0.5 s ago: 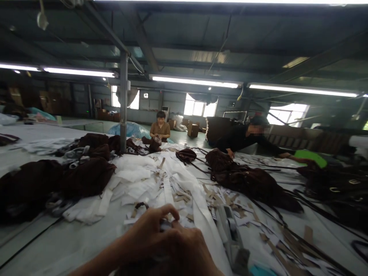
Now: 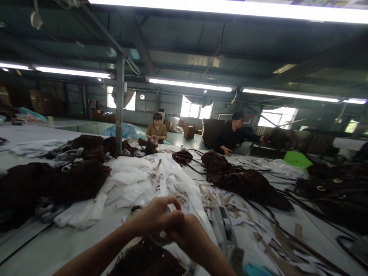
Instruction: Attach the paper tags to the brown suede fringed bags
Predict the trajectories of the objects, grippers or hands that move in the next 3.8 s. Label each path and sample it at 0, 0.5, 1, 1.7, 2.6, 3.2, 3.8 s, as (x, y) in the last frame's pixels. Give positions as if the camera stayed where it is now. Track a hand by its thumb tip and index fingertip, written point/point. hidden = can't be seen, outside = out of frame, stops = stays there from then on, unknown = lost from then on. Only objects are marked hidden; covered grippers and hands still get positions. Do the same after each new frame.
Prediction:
coiled strap in white wrapping: (161, 235) (166, 236) (146, 211) (135, 217) (143, 258) (156, 254) (156, 251)
left hand: (181, 211)/(178, 211) (181, 214)/(178, 214) (152, 191)/(149, 198) (138, 197)/(136, 203) (143, 224)/(142, 229) (166, 242)/(166, 238) (162, 226)/(159, 229)
right hand: (169, 225)/(170, 231) (170, 220)/(175, 230) (172, 257)/(172, 258) (187, 240)/(171, 261) unknown

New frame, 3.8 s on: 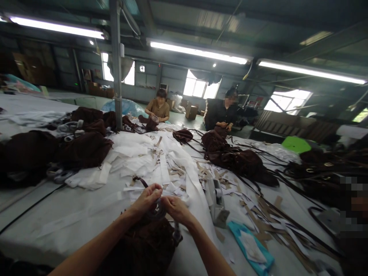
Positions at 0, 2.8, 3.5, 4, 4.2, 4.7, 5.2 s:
coiled strap in white wrapping: (159, 207) hidden (148, 220) (143, 224) (143, 217) (142, 216) (144, 214)

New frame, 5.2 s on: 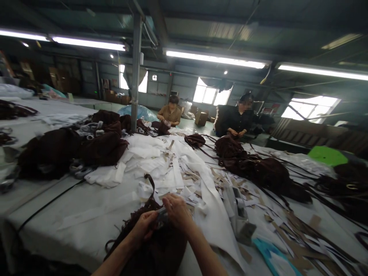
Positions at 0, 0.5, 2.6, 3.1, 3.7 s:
coiled strap in white wrapping: (160, 219) (164, 226) (162, 212) (164, 220) (163, 217)
brown and white paper tag strip: hidden hidden (186, 191) (177, 229) (170, 231)
left hand: (159, 211)/(158, 220) (163, 215)/(163, 226) (154, 204)/(158, 209) (160, 214)/(160, 221) (158, 215)/(158, 218)
right hand: (165, 198)/(164, 204) (170, 212)/(169, 219) (184, 192)/(186, 191) (178, 236)/(177, 250) (173, 235)/(170, 244)

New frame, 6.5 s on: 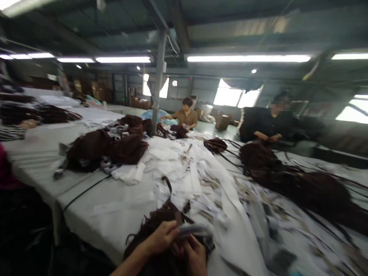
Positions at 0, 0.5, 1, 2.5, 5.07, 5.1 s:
coiled strap in white wrapping: (187, 232) (181, 225) (178, 224) (186, 227) (189, 224) (190, 225)
brown and white paper tag strip: (179, 221) (182, 245) (180, 240) (187, 216) (188, 222) (189, 223)
left hand: (181, 232)/(182, 234) (176, 225)/(175, 231) (173, 220)/(172, 228) (181, 231)/(187, 236) (186, 211)/(182, 221) (187, 213)/(183, 222)
right hand: (181, 232)/(179, 239) (217, 243)/(219, 233) (210, 235)/(205, 229) (184, 225)/(184, 224) (201, 232)/(195, 236) (201, 231)/(196, 240)

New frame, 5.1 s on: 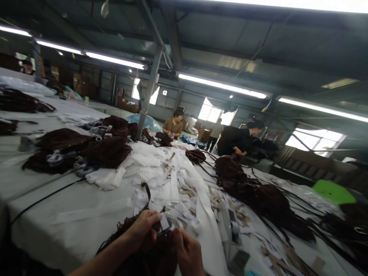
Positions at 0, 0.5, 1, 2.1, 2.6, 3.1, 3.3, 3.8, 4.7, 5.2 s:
coiled strap in white wrapping: (165, 225) (166, 225) (171, 234) (167, 241) (168, 239) (168, 239) (166, 237) (168, 238) (168, 235) (170, 239)
brown and white paper tag strip: (164, 222) (159, 225) (165, 230) (160, 239) (160, 238) (160, 239) (159, 236) (160, 239) (160, 236) (162, 241)
piece of clear tape: hidden hidden hidden hidden hidden (242, 265) (241, 269) (163, 252) (161, 241) (162, 243)
left hand: (164, 213)/(159, 222) (161, 212)/(157, 225) (167, 224)/(163, 234) (165, 236)/(159, 245) (164, 235)/(159, 246) (164, 233)/(159, 242) (162, 231)/(157, 240) (164, 235)/(162, 240) (161, 227)/(158, 240) (162, 233)/(161, 244)
right hand: (175, 229)/(170, 238) (168, 244)/(163, 253) (185, 251)/(184, 236) (206, 238)/(205, 227) unknown

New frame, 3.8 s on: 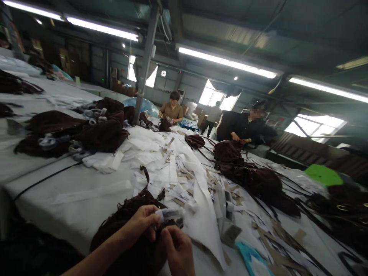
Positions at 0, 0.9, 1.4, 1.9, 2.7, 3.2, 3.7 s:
brown suede fringed bag: (132, 242) (132, 242) (132, 242) (132, 242) (132, 242) (150, 235) (152, 233)
coiled strap in white wrapping: (167, 216) (166, 214) (169, 217) (169, 222) (167, 227) (170, 188) (204, 192)
brown and white paper tag strip: (159, 217) (159, 215) (160, 219) (160, 224) (158, 228) (165, 185) (204, 193)
piece of clear tape: (162, 228) (160, 219) (161, 221) (160, 226) (158, 230) hidden hidden
left hand: (163, 214)/(161, 218) (160, 207)/(157, 218) (161, 213)/(160, 222) (161, 220)/(160, 227) (155, 216)/(160, 212) (173, 181)/(173, 180) (175, 195)/(176, 188)
right hand: (163, 230)/(159, 238) (162, 220)/(156, 228) (163, 221)/(159, 229) (162, 225)/(156, 229) (161, 243)/(147, 231) (192, 221)/(194, 213) (207, 194)/(194, 196)

